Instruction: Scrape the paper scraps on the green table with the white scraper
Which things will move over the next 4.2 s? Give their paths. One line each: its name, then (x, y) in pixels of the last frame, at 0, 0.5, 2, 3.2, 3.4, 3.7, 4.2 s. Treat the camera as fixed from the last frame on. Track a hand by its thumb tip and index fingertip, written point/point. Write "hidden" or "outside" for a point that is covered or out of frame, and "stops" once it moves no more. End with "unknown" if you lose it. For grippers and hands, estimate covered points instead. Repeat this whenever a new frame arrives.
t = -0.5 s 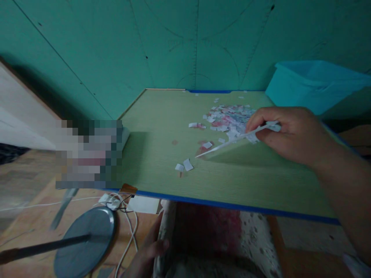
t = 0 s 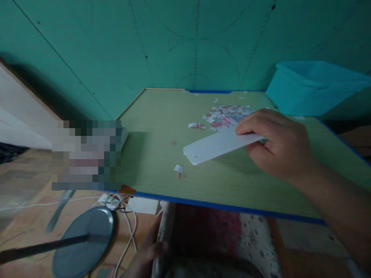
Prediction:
white plastic scraper: (223, 145) (222, 136) (239, 124) (263, 123) (254, 126) (249, 125) (224, 124)
right hand: (247, 136)/(238, 140) (244, 130)/(238, 132) (263, 121)/(255, 121) (293, 104)/(286, 113) (282, 109)/(281, 117) (274, 115)/(276, 117) (247, 123)/(247, 124)

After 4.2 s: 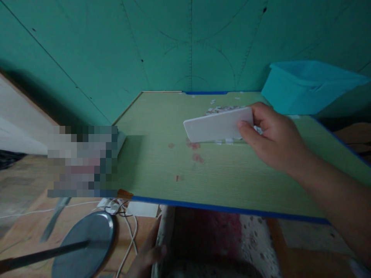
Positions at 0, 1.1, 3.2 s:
white plastic scraper: (219, 126) (220, 123) (190, 140)
left hand: (161, 244)/(162, 224) (162, 242)/(163, 220) (164, 242)/(165, 216)
right hand: (242, 124)/(242, 125) (240, 123)/(241, 123) (214, 140)/(206, 137)

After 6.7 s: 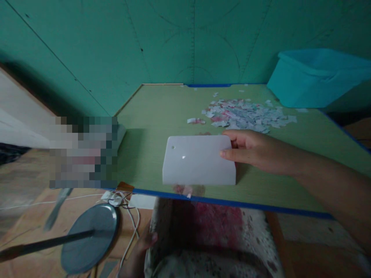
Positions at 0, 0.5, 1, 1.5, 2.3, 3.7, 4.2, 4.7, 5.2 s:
white plastic scraper: (199, 160) (199, 166) (201, 176) (234, 95) (214, 119) (201, 142) (201, 138) (203, 133) (197, 156)
larger bunch of pink paper scraps: (189, 190) (190, 198) hidden hidden hidden hidden hidden hidden hidden
small bunch of pink paper scraps: (197, 172) (197, 172) (197, 172) (197, 172) (197, 172) (197, 172) (197, 172) (197, 172) (198, 186)
right hand: (219, 157)/(214, 153) (218, 160)/(211, 158) (222, 168)/(212, 167) (258, 95)/(254, 87) (230, 117)/(224, 109) (219, 138)/(211, 134) (219, 134)/(215, 133) (222, 130)/(215, 125) (215, 150)/(205, 146)

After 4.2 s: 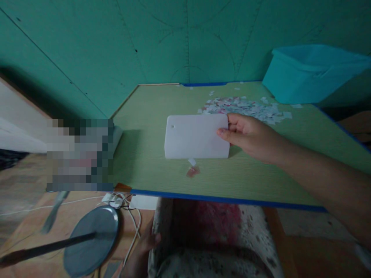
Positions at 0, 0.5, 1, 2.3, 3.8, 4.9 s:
white plastic scraper: (197, 137) (199, 132) (193, 155) (191, 161) (248, 109) (243, 100)
small bunch of pink paper scraps: (193, 171) (193, 171) (194, 185) hidden hidden hidden
left hand: (158, 232)/(157, 209) (160, 233)/(165, 216) (160, 233)/(166, 212) (161, 231)/(164, 211) (160, 232)/(163, 217) unknown
right hand: (215, 132)/(210, 131) (217, 129)/(210, 124) (211, 148)/(201, 144) (215, 155)/(209, 151) (260, 88)/(256, 97) (261, 88)/(257, 91)

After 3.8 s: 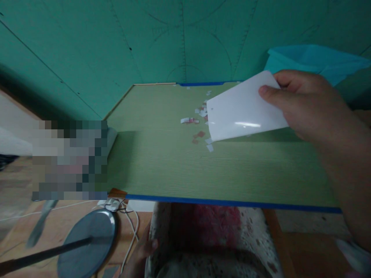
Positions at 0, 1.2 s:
white plastic scraper: (246, 108) (240, 99)

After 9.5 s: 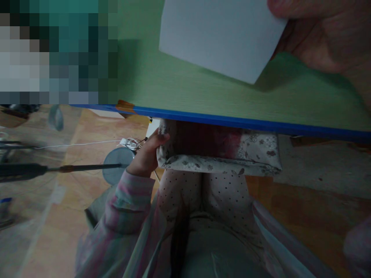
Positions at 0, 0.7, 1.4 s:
white plastic scraper: hidden (227, 16) (225, 24)
left hand: (169, 135)/(177, 122) (170, 143)/(173, 133) unknown

